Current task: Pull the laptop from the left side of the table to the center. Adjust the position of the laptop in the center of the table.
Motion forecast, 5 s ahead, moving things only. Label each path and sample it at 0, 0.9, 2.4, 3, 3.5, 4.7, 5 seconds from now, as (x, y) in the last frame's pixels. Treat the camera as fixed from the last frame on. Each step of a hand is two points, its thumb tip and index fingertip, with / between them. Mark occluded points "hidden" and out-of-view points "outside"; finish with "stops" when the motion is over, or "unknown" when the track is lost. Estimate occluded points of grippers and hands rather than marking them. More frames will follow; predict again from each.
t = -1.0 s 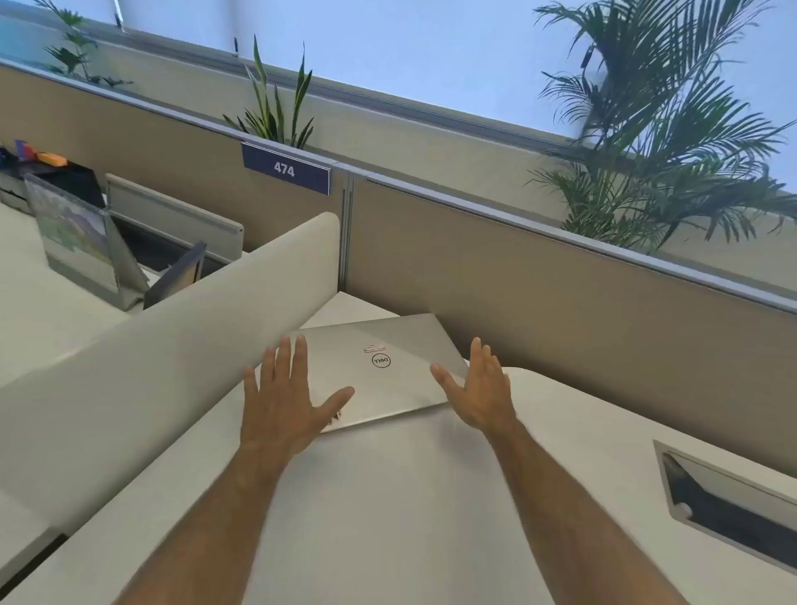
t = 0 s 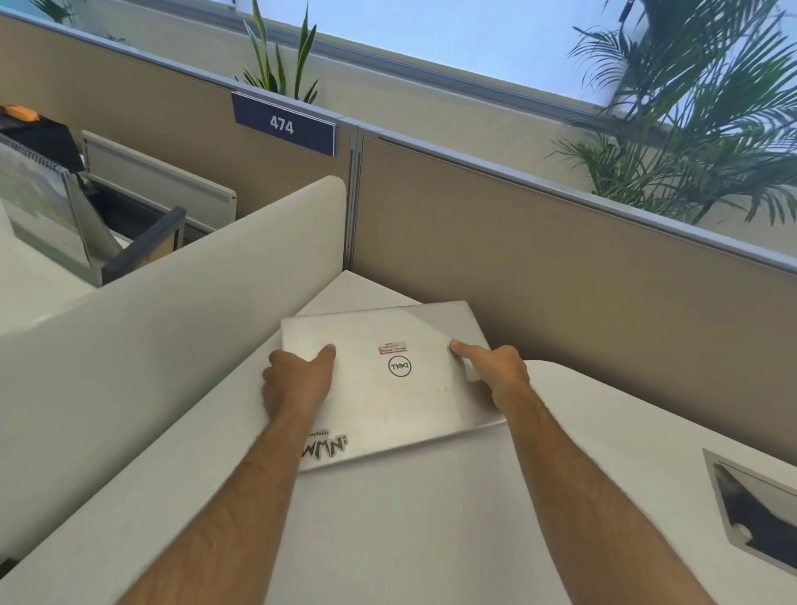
closed silver Dell laptop: (389, 378) (488, 553) outside outside outside outside outside
left hand: (330, 348)/(287, 365) (394, 477)/(333, 486) outside outside outside outside outside
right hand: (451, 341)/(478, 362) (580, 480)/(629, 513) outside outside outside outside outside

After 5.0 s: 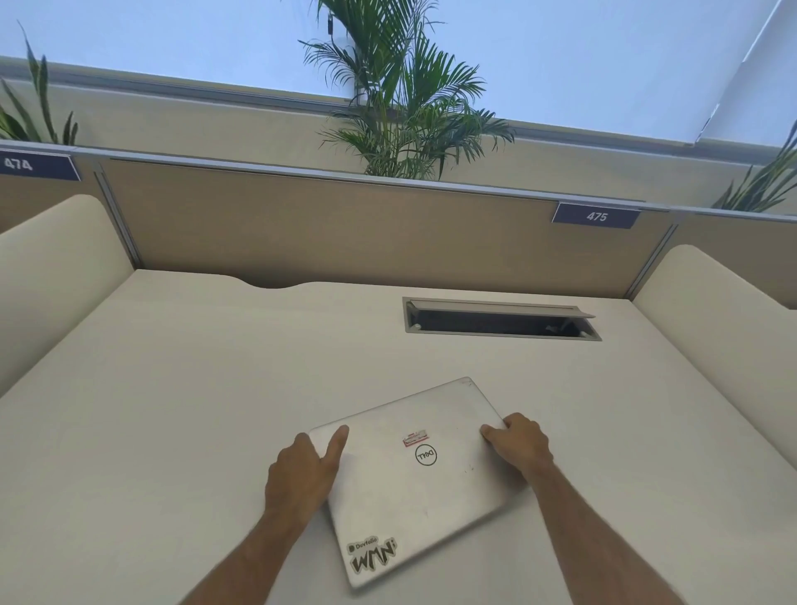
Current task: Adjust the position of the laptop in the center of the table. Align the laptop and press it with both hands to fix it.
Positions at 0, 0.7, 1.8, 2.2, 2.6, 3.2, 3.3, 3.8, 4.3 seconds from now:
closed silver Dell laptop: (418, 472) (402, 451) (397, 424) (395, 397) (393, 388) stops
left hand: (342, 429)/(312, 462) (324, 379)/(311, 427) (313, 350)/(314, 396) (316, 325)/(317, 371) (314, 321)/(321, 368) (354, 352)/(321, 359) (372, 360)/(337, 347) (392, 389)/(363, 366) (393, 372)/(365, 340)
right hand: (486, 430)/(501, 436) (470, 436)/(492, 447) (461, 423)/(478, 438) (458, 399)/(475, 412) (454, 391)/(471, 405) (440, 373)/(471, 364) (424, 370)/(450, 351) (395, 390)/(423, 350) (395, 372)/(427, 333)

